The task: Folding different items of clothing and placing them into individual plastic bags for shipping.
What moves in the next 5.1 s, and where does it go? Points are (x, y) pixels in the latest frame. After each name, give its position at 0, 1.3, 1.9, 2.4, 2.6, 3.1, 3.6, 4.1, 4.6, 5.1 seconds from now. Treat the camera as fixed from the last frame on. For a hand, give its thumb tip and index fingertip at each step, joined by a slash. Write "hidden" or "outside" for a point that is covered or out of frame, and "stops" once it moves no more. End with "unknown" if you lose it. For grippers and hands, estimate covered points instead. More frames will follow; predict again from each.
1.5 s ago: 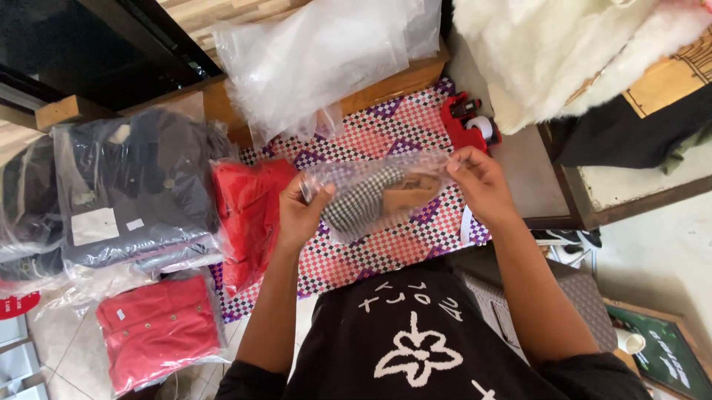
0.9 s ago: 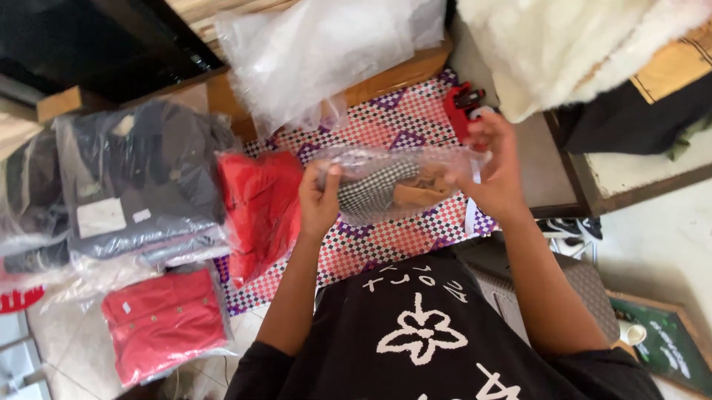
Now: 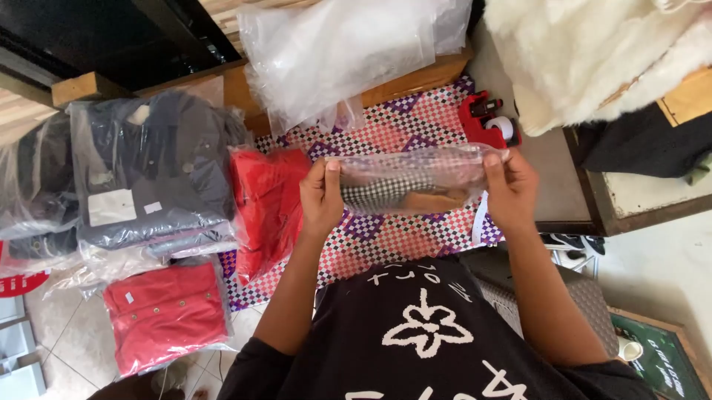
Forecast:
bagged checkered and tan garment: (407, 183) (408, 175) (405, 175) (405, 173) (404, 173) (405, 173) (405, 168) (406, 167) (403, 163) (405, 172)
left hand: (331, 161)/(344, 174) (347, 187)/(356, 197) (357, 185)/(357, 191) (351, 179)/(354, 188) (353, 174)/(354, 186) (361, 172)/(361, 155) (398, 165)/(397, 140) (400, 164)/(399, 139) (399, 160)/(397, 135) (369, 175)/(340, 151)
right hand: (493, 154)/(485, 166) (461, 182)/(458, 187) (464, 180)/(464, 186) (457, 177)/(457, 180) (447, 175)/(449, 178) (448, 174)/(450, 168) (412, 167)/(425, 141) (412, 163)/(425, 140) (411, 160)/(426, 139) (429, 182)/(459, 150)

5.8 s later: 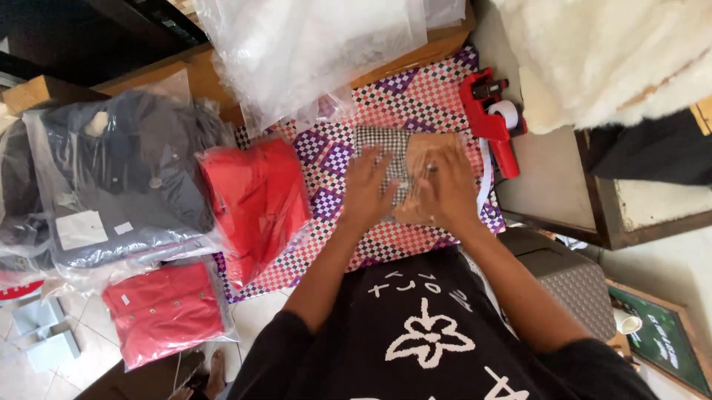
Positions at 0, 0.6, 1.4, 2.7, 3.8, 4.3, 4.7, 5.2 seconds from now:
bagged red knit sweater: (256, 207) (256, 207) (264, 202) (56, 189) (116, 182) (94, 190) (86, 175) (86, 175)
left hand: (392, 176)/(388, 154) (405, 163)/(404, 137) (302, 248)/(302, 242) outside (78, 179)/(60, 139) (78, 174)/(38, 145) (255, 215)/(248, 184) (397, 181)/(391, 151)
right hand: (422, 180)/(432, 153) (409, 163)/(423, 133) (281, 181)/(254, 146) (18, 147)/(18, 99) (94, 174)/(81, 130) (52, 176)/(43, 145) (238, 214)/(250, 161) (414, 181)/(433, 150)

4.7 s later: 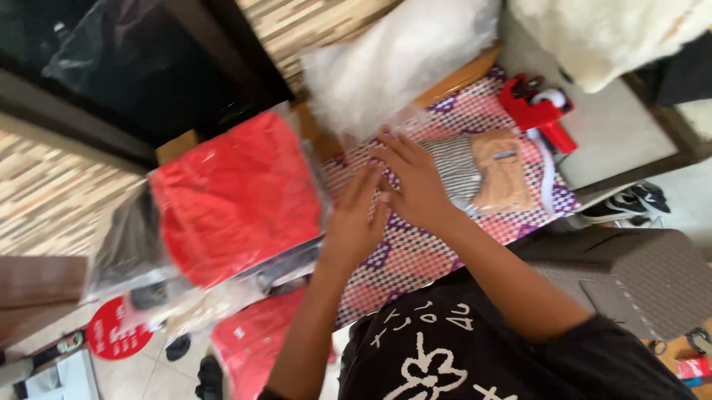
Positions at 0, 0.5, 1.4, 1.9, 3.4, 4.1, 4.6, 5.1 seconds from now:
bagged checkered and tan garment: (476, 172) (473, 167) (470, 167) (473, 186) (403, 283) (251, 368) (219, 394) (218, 376)
left hand: (386, 194)/(381, 164) (468, 180)/(457, 155) (473, 179)/(452, 155) (473, 210)/(458, 175) (384, 292)/(358, 272) (228, 366)/(221, 366) (223, 369)/(192, 355) (241, 352)/(218, 330)
right hand: (373, 193)/(373, 153) (482, 178)/(492, 148) (481, 178)/(487, 145) (482, 201)/(498, 171) (432, 268)/(454, 238) (286, 340)/(305, 286) (263, 356)/(270, 306) (258, 353)/(251, 312)

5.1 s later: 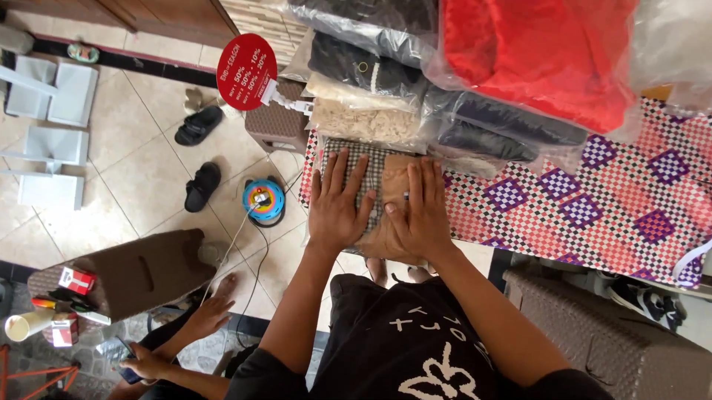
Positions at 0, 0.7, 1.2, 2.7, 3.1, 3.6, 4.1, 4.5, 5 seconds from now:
bagged checkered and tan garment: (376, 200) (389, 204) (503, 207) stops
red floral dress: outside outside outside outside (677, 195) (607, 188) (628, 186) (589, 198) outside
left hand: (375, 192)/(366, 156) (368, 204)/(370, 159) outside outside (607, 158)/(598, 163) (575, 195)/(546, 188) (651, 228)/(636, 218) (536, 218)/(558, 184) outside
right hand: (386, 205)/(410, 165) (404, 203)/(420, 165) outside outside (673, 181)/(681, 164) (608, 244)/(616, 221) (620, 239)/(638, 204) (617, 232)/(614, 222) outside

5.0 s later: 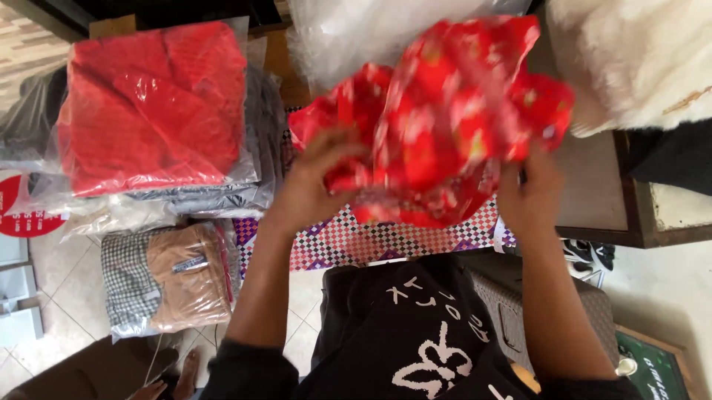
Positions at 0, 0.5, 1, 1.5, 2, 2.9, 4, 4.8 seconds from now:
red floral dress: (428, 122) (405, 168) (420, 152) (408, 178) (409, 179) (420, 161) (407, 169) (402, 160)
left hand: (364, 184)/(368, 151) (356, 236)/(358, 195) (342, 163)/(358, 142) (352, 194)/(353, 184) (357, 173)/(347, 142) (342, 146)/(330, 132) (348, 204)/(347, 193) (354, 195)/(352, 187)
right hand: (507, 156)/(512, 137) (426, 242)/(428, 182) (464, 176)/(472, 164) (429, 207)/(424, 183) (432, 145)/(427, 131) (465, 94)/(484, 72) (438, 172)/(444, 155) (431, 180)/(441, 179)

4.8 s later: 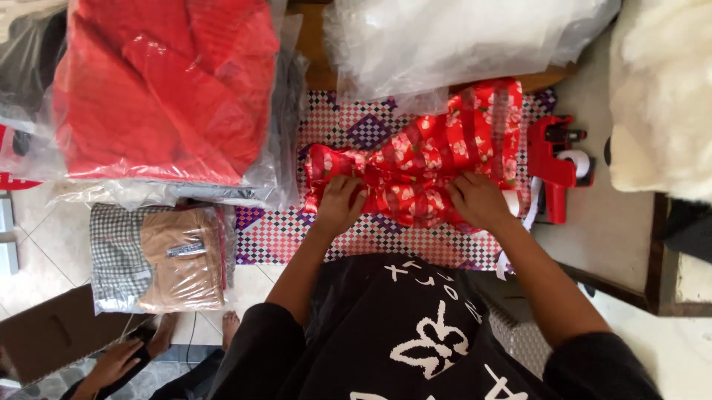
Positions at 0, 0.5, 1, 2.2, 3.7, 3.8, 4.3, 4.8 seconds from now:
red floral dress: (421, 167) (421, 184) (416, 196) (421, 196) (404, 180) (405, 181) (406, 190) (405, 188)
left hand: (364, 194)/(363, 185) (376, 199)/(390, 173) (378, 188)/(377, 170) (375, 204)/(369, 185) (413, 199)/(425, 172) (405, 195)/(412, 175) (413, 199)/(421, 181) (388, 197)/(393, 181)
right hand: (447, 191)/(456, 190) (446, 146)/(444, 131) (452, 223)/(443, 206) (498, 192)/(485, 168) (439, 211)/(449, 181) (445, 213)/(458, 172) (469, 205)/(491, 176) (447, 179)/(455, 155)

